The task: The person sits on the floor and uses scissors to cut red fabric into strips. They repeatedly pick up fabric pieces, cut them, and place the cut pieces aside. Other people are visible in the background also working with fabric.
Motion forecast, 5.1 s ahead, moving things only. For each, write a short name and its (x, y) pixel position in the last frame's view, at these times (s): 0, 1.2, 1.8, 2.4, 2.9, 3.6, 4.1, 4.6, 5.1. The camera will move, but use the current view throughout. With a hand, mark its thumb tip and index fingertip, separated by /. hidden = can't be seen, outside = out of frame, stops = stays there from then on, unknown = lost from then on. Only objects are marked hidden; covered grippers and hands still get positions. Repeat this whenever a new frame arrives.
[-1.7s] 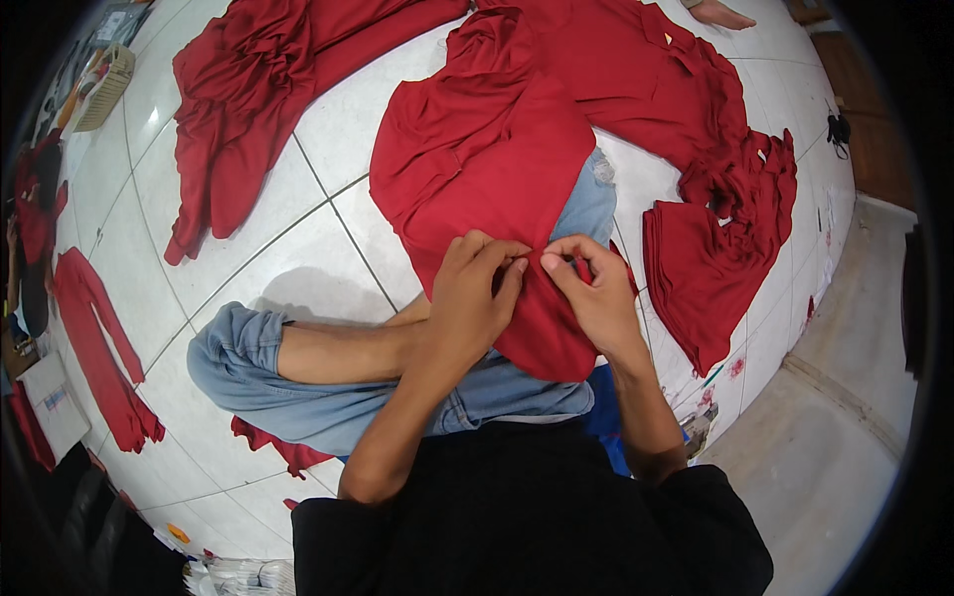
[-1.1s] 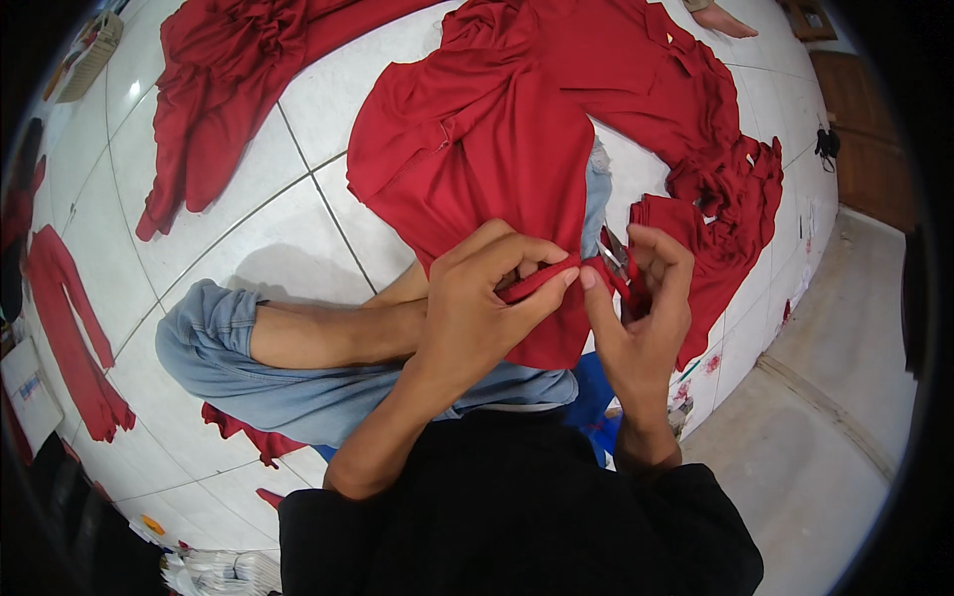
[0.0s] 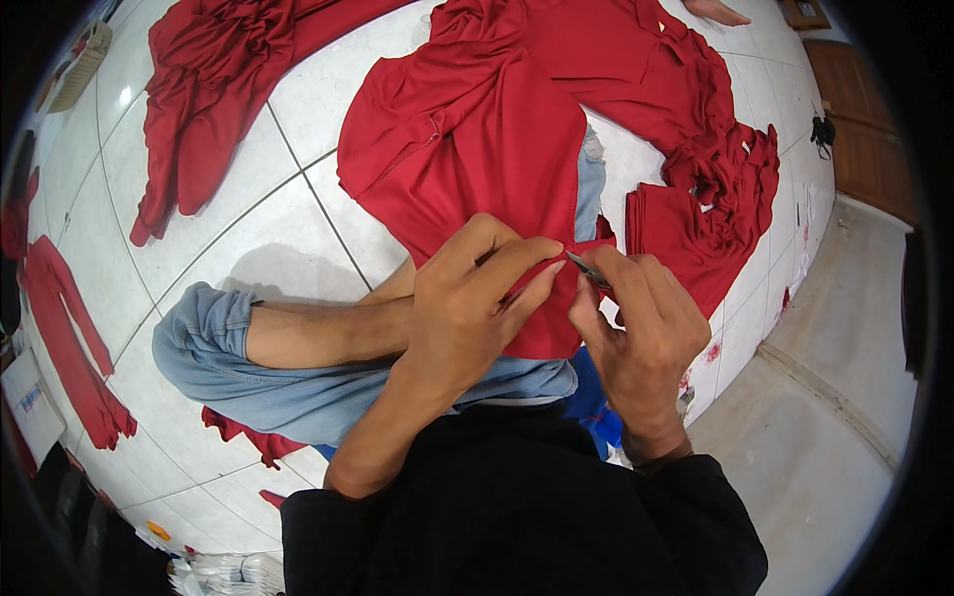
red garment with zipper and tag: (477, 158) (475, 160) (474, 159) (474, 157) (475, 160) (476, 160) (502, 167) (482, 177) (497, 173)
thread snips scissors: (593, 274) (590, 275) (618, 268) (590, 303) (673, 230) (690, 238) (726, 222) (781, 286) hidden
left hand: (544, 271)/(550, 241) (547, 266)/(544, 236) (553, 271)/(546, 239) (549, 272)/(546, 252) (548, 279)/(539, 258) (501, 273)/(484, 243) (494, 317)/(471, 295) (428, 299)/(412, 276) (568, 288)/(566, 263)
right hand: (593, 281)/(603, 255) (584, 282)/(598, 256) (593, 272)/(617, 242) (562, 280)/(585, 250) (652, 250)/(645, 264) (679, 211)/(657, 241) (706, 199)/(702, 246) (783, 271)/(773, 292) (666, 418)/(673, 408)

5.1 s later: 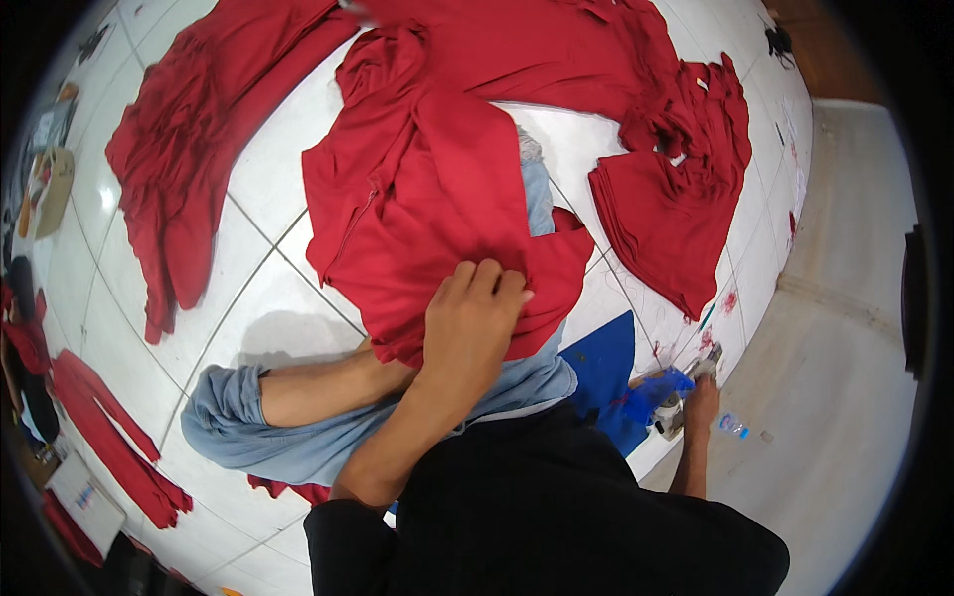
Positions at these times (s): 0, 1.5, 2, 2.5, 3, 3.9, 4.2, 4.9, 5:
red garment with zipper and tag: (432, 206) (409, 205) (410, 205) (405, 203) (401, 199) (401, 201) (399, 200) (407, 200) (410, 201)
thread snips scissors: hidden (531, 294) (530, 295) (559, 289) (571, 291) (568, 287) (573, 286) (597, 290) (640, 243)
left hand: (532, 294)/(523, 270) (494, 299)/(487, 277) (493, 301)/(486, 276) (511, 292)/(501, 270) (519, 284)/(503, 272) (517, 287)/(500, 271) (518, 282)/(503, 268) (510, 296)/(501, 281) (500, 293)/(487, 280)
right hand: (696, 382)/(701, 370) (521, 303)/(527, 273) (516, 303)/(522, 272) (528, 291)/(550, 252) (548, 290)/(566, 252) (542, 292)/(561, 255) (545, 288)/(562, 253) (558, 289)/(569, 274) (611, 276)/(602, 269)

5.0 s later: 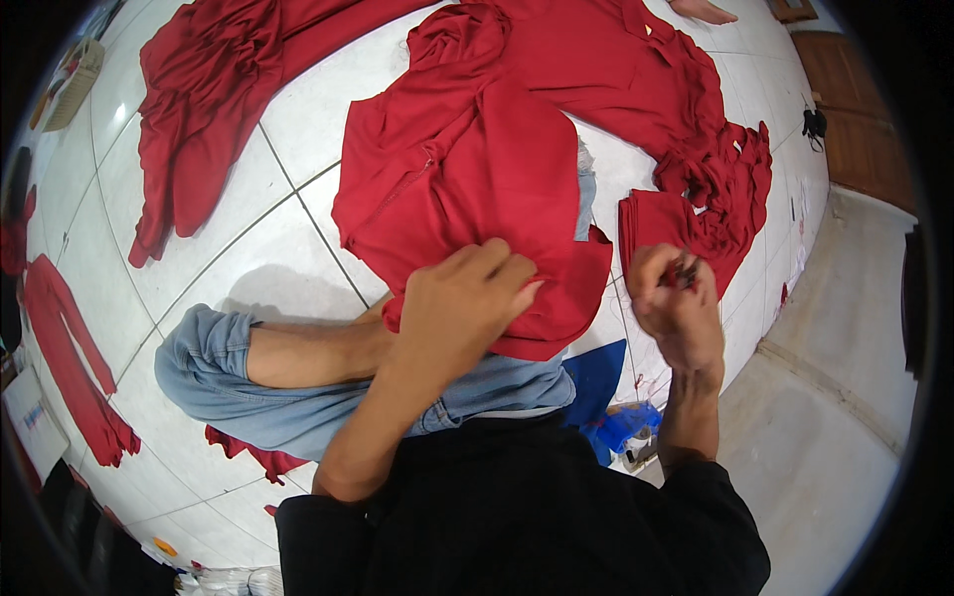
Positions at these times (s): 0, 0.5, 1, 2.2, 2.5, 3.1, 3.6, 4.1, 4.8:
red garment with zipper and tag: (470, 179) (466, 185) (472, 185) (459, 200) (455, 201) (464, 150) (544, 182) (474, 159) (517, 160)
thread snips scissors: (683, 276) (733, 256) (708, 246) hidden hidden (614, 179) (750, 263) (761, 300) (688, 261)
left hand: (535, 292)/(528, 276) (520, 310)/(520, 286) (521, 299)/(498, 276) (376, 345)/(368, 323) (416, 325)/(397, 300) (396, 224)/(419, 230) (480, 183)/(458, 184) (184, 87)/(233, 63) (577, 226)/(575, 196)
right hand: (650, 299)/(642, 292) (699, 262)/(702, 247) (715, 209)/(717, 225) (719, 452)/(717, 453) (745, 396)/(754, 386) (536, 172)/(548, 189) (732, 241)/(719, 257) (744, 293)/(729, 311) (660, 229)/(658, 254)

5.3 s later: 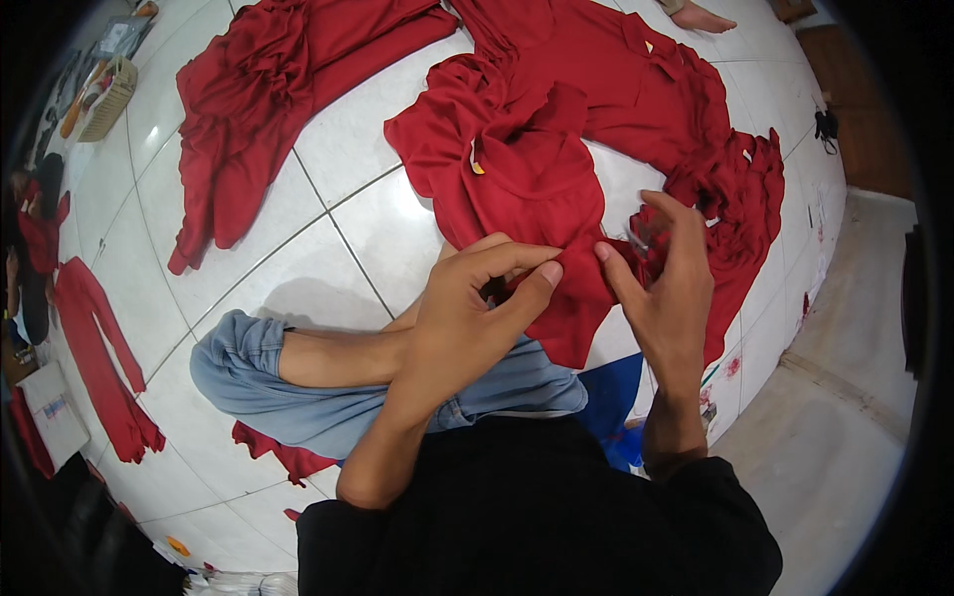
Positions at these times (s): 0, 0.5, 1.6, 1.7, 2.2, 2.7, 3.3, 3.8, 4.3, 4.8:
red garment with zipper and tag: (514, 186) (511, 179) (508, 184) (508, 184) (505, 178) (497, 177) (495, 179) (493, 181) (493, 179) (498, 187)
thread snips scissors: (642, 246) (611, 289) (618, 298) (619, 297) (610, 290) (630, 288) (644, 313) (670, 281) (693, 293) (619, 289)
left hand: (547, 271)/(553, 258) (557, 277)/(562, 249) (573, 276)/(575, 266) (573, 275)/(575, 267) (567, 266)/(568, 264) (590, 279)/(571, 263) (581, 283)/(563, 266) (547, 292)/(537, 271) (557, 291)/(548, 272) (543, 292)/(535, 274)
right hand: (621, 234)/(646, 205) (589, 288)/(609, 254) (591, 295)/(617, 261) (592, 295)/(616, 262) (586, 289)/(607, 258) (597, 286)/(632, 246) (606, 278)/(609, 253) (625, 298)/(635, 296) (661, 286)/(661, 249) (579, 291)/(579, 273)

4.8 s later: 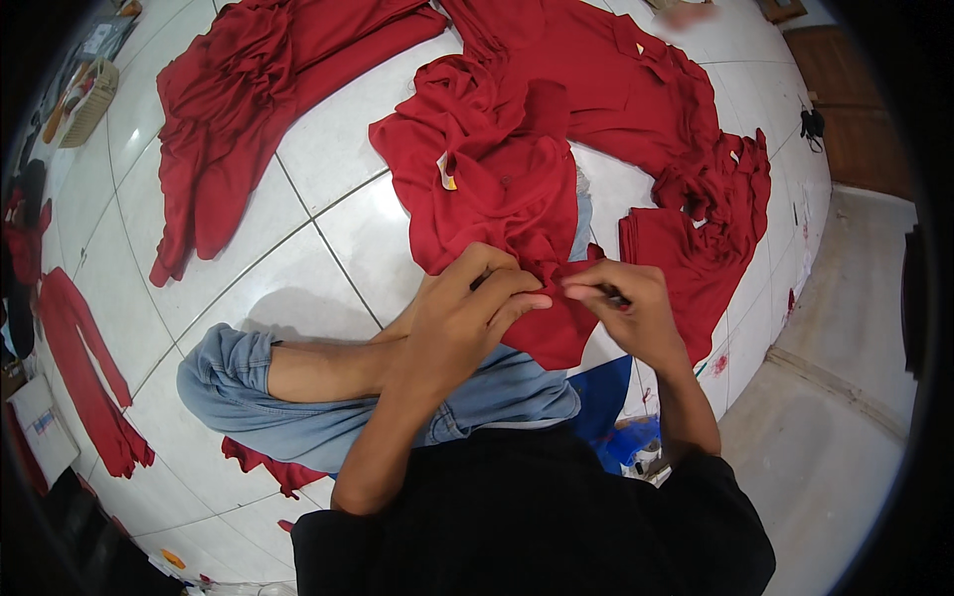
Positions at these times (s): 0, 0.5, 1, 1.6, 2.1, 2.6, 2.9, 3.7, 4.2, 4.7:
red garment with zipper and tag: (489, 194) (505, 203) (518, 227) (503, 241) (507, 240) (508, 243) (492, 239) (507, 250) (523, 262) (526, 265)
thread snips scissors: (614, 298) (737, 253) (720, 275) (717, 271) (746, 279) (749, 291) (764, 289) (774, 315) (751, 353) (752, 372)
left hand: (538, 303)/(530, 286) (545, 317)/(514, 288) (512, 442)/(503, 406) (466, 442)/(438, 419) (510, 326)/(521, 292) (582, 309)/(588, 286) (508, 298)/(518, 292) (537, 367)/(502, 361) (482, 301)/(474, 332) (525, 309)/(517, 291)
right hand: (573, 301)/(573, 282) (744, 211)/(709, 221) (716, 246)/(699, 253) (708, 238)/(686, 254) (745, 255)/(733, 270) (738, 265)/(724, 282) (764, 268)/(755, 280) (777, 299)/(766, 309) (775, 314)/(769, 325) (772, 336)/(765, 347)

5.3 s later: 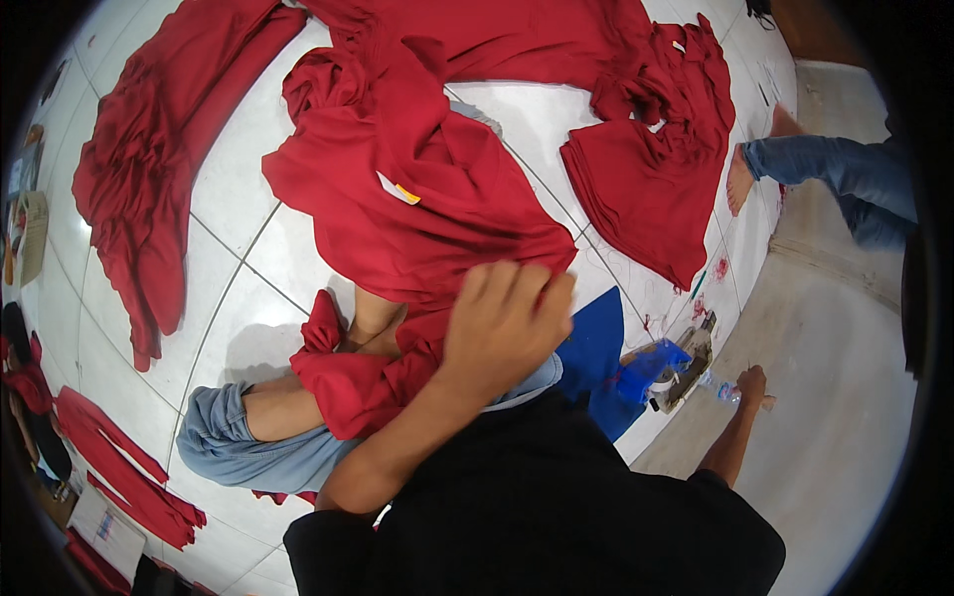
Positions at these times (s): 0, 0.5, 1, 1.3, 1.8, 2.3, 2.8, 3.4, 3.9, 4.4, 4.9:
red garment with zipper and tag: (432, 238) (414, 215) (367, 229) (357, 231) (351, 238) (348, 239) (339, 243) (327, 243) (336, 241) (339, 238) (347, 236)
thread snips scissors: (766, 401) (684, 284) (527, 246) (522, 229) (496, 301) (492, 298) (492, 311) (602, 265) (608, 305) (613, 296) (591, 278)
left hand: (546, 294)/(551, 272) (516, 249)/(517, 240) (424, 318)/(424, 283) (428, 309)/(425, 278) (435, 312)/(435, 278) (442, 311)/(441, 280) (423, 286)/(435, 303) (439, 288)/(437, 301) (510, 321)/(459, 294) (499, 313)/(460, 292) (472, 308)/(469, 288)
right hand: (745, 360)/(743, 367) (646, 276)/(653, 243) (449, 276)/(454, 272) (491, 270)/(510, 197) (488, 313)/(488, 274) (487, 314)/(488, 276) (485, 312)/(481, 287) (545, 268)/(603, 211) (517, 289)/(510, 257) (518, 283)/(523, 268) (504, 281)/(504, 269)

